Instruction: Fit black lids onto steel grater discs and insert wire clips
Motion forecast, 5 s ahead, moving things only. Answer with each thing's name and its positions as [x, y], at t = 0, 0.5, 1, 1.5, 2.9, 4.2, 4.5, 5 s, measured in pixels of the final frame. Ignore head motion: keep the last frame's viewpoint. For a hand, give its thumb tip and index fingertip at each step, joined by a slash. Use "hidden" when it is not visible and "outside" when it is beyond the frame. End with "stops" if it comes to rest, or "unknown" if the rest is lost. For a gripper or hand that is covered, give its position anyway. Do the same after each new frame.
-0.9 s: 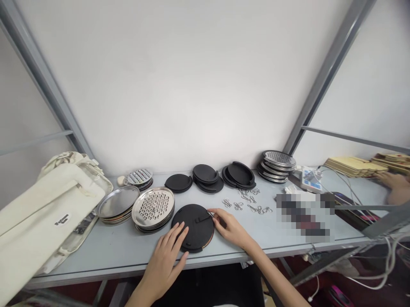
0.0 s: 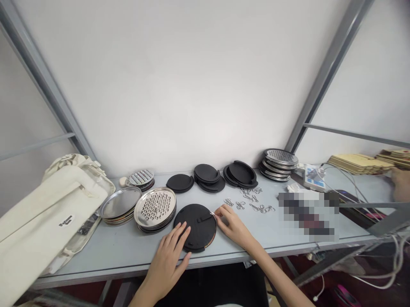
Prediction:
right hand: [217, 216]/[216, 220] [217, 214]/[212, 211] [213, 215]/[207, 212] [213, 216]/[209, 213] [213, 216]/[208, 213] [216, 212]/[214, 217] stops

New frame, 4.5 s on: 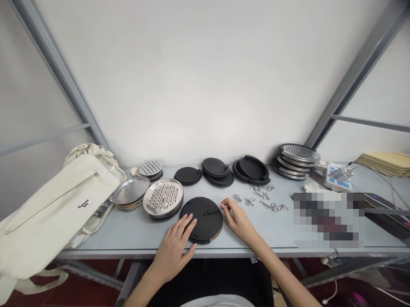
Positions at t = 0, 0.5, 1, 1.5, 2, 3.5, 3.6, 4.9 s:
right hand: [224, 206]/[222, 210] [222, 206]/[222, 212] [220, 208]/[220, 210] [220, 208]/[213, 204] [221, 206]/[216, 206] stops

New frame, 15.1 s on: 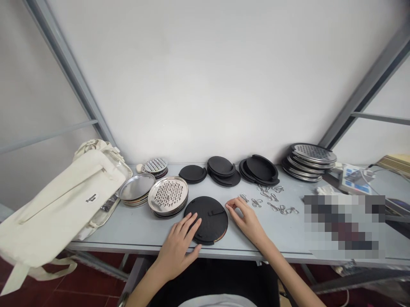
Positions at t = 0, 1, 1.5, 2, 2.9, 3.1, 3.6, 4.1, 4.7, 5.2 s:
small metal wire clip: [229, 208] [227, 209] [228, 210] [228, 211] [240, 227] [244, 231] [236, 223] [245, 203] [248, 202] [249, 203]
left hand: [196, 243]/[203, 220] [197, 246]/[208, 229] stops
right hand: [230, 206]/[228, 209] [228, 207]/[226, 212] [229, 216]/[227, 213] [229, 215]/[227, 212] [234, 207]/[231, 206] [240, 206]/[240, 208] [238, 222]/[242, 228] [244, 207]/[246, 211] [249, 203]/[252, 213] [251, 203]/[250, 209]

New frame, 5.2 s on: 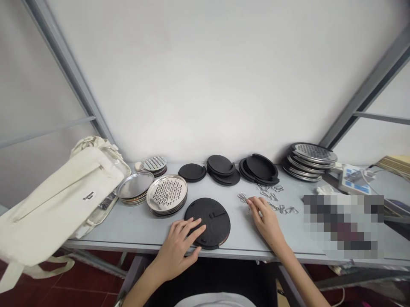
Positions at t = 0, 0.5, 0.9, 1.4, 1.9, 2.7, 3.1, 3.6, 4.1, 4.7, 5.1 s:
small metal wire clip: [249, 202] [224, 205] [225, 208] [226, 208] [226, 206] [225, 207] stops
right hand: [251, 202]/[249, 208] [225, 203]/[224, 208] [227, 209]/[221, 208] [227, 210]/[222, 209] [229, 209]/[227, 202] [227, 209]/[224, 210] [229, 209]/[223, 210] [228, 211]/[221, 207] [228, 211]/[223, 208] [228, 211]/[221, 207] [227, 212]/[219, 204]

